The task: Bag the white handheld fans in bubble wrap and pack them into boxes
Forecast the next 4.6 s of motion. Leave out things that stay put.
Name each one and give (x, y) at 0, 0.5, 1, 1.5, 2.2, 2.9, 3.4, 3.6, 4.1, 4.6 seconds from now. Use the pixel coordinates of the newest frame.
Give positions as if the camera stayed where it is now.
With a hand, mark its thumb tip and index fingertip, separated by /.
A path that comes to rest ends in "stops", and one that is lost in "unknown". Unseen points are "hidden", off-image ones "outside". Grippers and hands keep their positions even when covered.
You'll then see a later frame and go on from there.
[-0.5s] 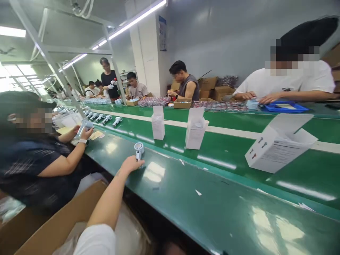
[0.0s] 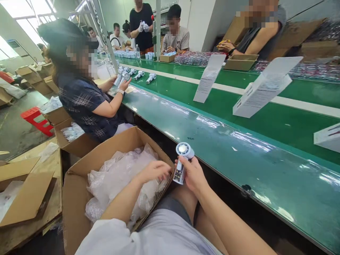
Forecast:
white handheld fan: (182, 161) (178, 183) (165, 195) (171, 195) (182, 196) (195, 194) (279, 184) (313, 180) (314, 184) (314, 184)
bubble wrap bag: hidden hidden (143, 195) (157, 161) (161, 157) (181, 187) (269, 204) (310, 182) (313, 186) (313, 186)
white handheld fan: hidden hidden hidden hidden hidden (191, 107) (191, 107) (187, 105) (196, 132) (179, 180)
left hand: (167, 168)/(166, 169) (150, 187)/(153, 187) (149, 179)/(152, 180) (157, 171)/(159, 172) (165, 190)/(171, 191) (185, 180)/(186, 177) (281, 215)/(289, 229) (194, 118)/(192, 115) (201, 158)/(201, 155) (153, 179)/(154, 177)
right hand: (180, 154)/(184, 153) (178, 177)/(174, 177) (162, 186)/(157, 180) (168, 184)/(166, 174) (180, 182)/(177, 178) (203, 190)/(199, 194) unknown

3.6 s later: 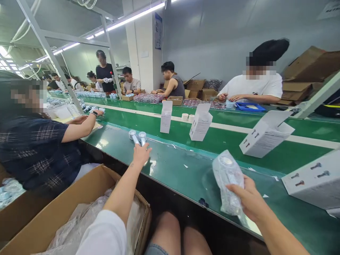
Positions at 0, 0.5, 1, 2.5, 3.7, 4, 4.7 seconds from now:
white handheld fan: (142, 140) (149, 164) (145, 222) (139, 244) (209, 162) (208, 168) (208, 168)
bubble wrap bag: hidden hidden hidden (140, 240) (210, 162) (208, 169) (208, 169)
white handheld fan: (134, 137) (134, 137) (134, 137) (134, 137) (142, 170) (144, 179) (153, 236)
left hand: (150, 149)/(149, 147) (158, 189)/(159, 184) (127, 231)/(128, 228) (126, 227)/(126, 226) unknown
right hand: (225, 184)/(234, 173) (181, 173)/(180, 170) (143, 213)/(146, 209) (140, 229)/(149, 243) (187, 167)/(192, 154) (142, 181)/(150, 171) (140, 237)/(142, 216)

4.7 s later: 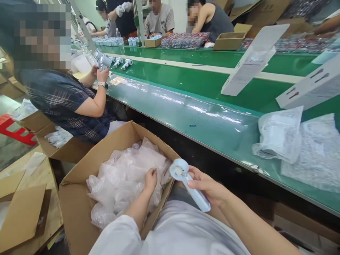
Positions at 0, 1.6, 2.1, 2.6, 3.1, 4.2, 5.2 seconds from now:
white handheld fan: (189, 183) hidden (259, 169) (247, 144) (229, 115) stops
bubble wrap bag: hidden hidden (246, 164) (241, 145) (227, 117) stops
bubble wrap bag: hidden hidden hidden hidden hidden (155, 171) (162, 194)

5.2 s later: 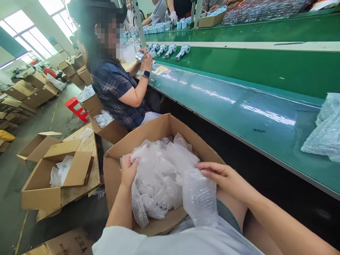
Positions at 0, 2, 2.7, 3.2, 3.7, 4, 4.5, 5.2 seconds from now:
white handheld fan: hidden hidden (279, 103) (279, 103) (271, 89) (259, 98) (225, 189) (228, 201)
bubble wrap bag: hidden hidden (185, 180) (187, 164) (191, 157) (197, 155) (187, 164) (194, 166)
left hand: (139, 159)/(136, 157) (152, 171)/(148, 168) (179, 183)/(174, 165) (166, 144)/(168, 147) (196, 158)/(180, 161) (208, 158)/(200, 159) (207, 176)/(200, 176) (224, 207)/(233, 211)
right hand: (199, 173)/(194, 168) (192, 154)/(186, 146) (192, 156)/(187, 159) (213, 175)/(198, 174) (271, 98)/(269, 93) (262, 111)/(267, 103) (246, 206)/(211, 174) (239, 202)/(233, 186)

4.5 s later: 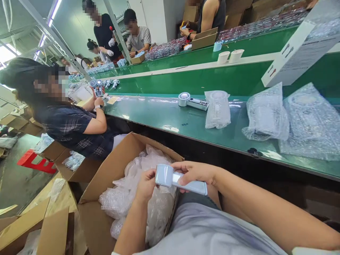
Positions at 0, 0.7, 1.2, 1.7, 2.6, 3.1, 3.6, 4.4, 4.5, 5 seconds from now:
white handheld fan: (180, 181) (188, 189) (220, 190) (257, 157) (248, 99) (244, 108) stops
bubble wrap bag: (151, 174) (155, 173) (204, 174) (258, 155) (248, 97) (244, 108) stops
white handheld fan: (192, 102) (192, 102) (192, 102) (192, 102) (186, 96) (184, 151) (187, 167) (182, 180) (184, 180) (190, 183)
bubble wrap bag: hidden hidden hidden hidden hidden hidden hidden (152, 158) (155, 159) (160, 169)
left hand: (163, 177)/(160, 179) (180, 196)/(187, 196) (202, 178)/(196, 181) (265, 120)/(251, 123) (196, 92)/(194, 98) (139, 158)/(141, 159) (168, 174)/(169, 176) (166, 182)/(170, 183) (169, 183)/(173, 184) (183, 184)/(186, 185)
right hand: (183, 187)/(165, 173) (185, 186)/(184, 175) (238, 195)/(251, 202) outside (244, 101)/(243, 91) (178, 146)/(179, 147) (182, 160)/(177, 162) (175, 172)/(174, 170) (177, 172)/(175, 167) (184, 174)/(180, 178)

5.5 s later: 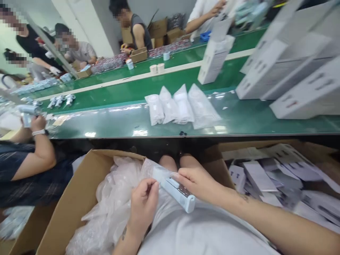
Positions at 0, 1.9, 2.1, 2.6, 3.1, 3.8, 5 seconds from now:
white handheld fan: (173, 188) (223, 154) (239, 125) (264, 57) (288, 52) (277, 52) (253, 90)
bubble wrap bag: (154, 176) (221, 155) (243, 127) (277, 52) (303, 44) (285, 46) (254, 89)
white product box: hidden outside outside (232, 106) (250, 103) (256, 106) (249, 103)
left hand: (155, 184)/(157, 186) (224, 164)/(200, 141) (241, 142)/(210, 120) (259, 55)/(266, 44) (287, 43)/(300, 52) (259, 87)/(265, 47) (280, 56)/(267, 23)
right hand: (172, 176)/(184, 187) outside (332, 166)/(339, 138) (239, 114)/(241, 88) (263, 85)/(254, 70) (277, 71)/(263, 67) (260, 96)/(258, 77)

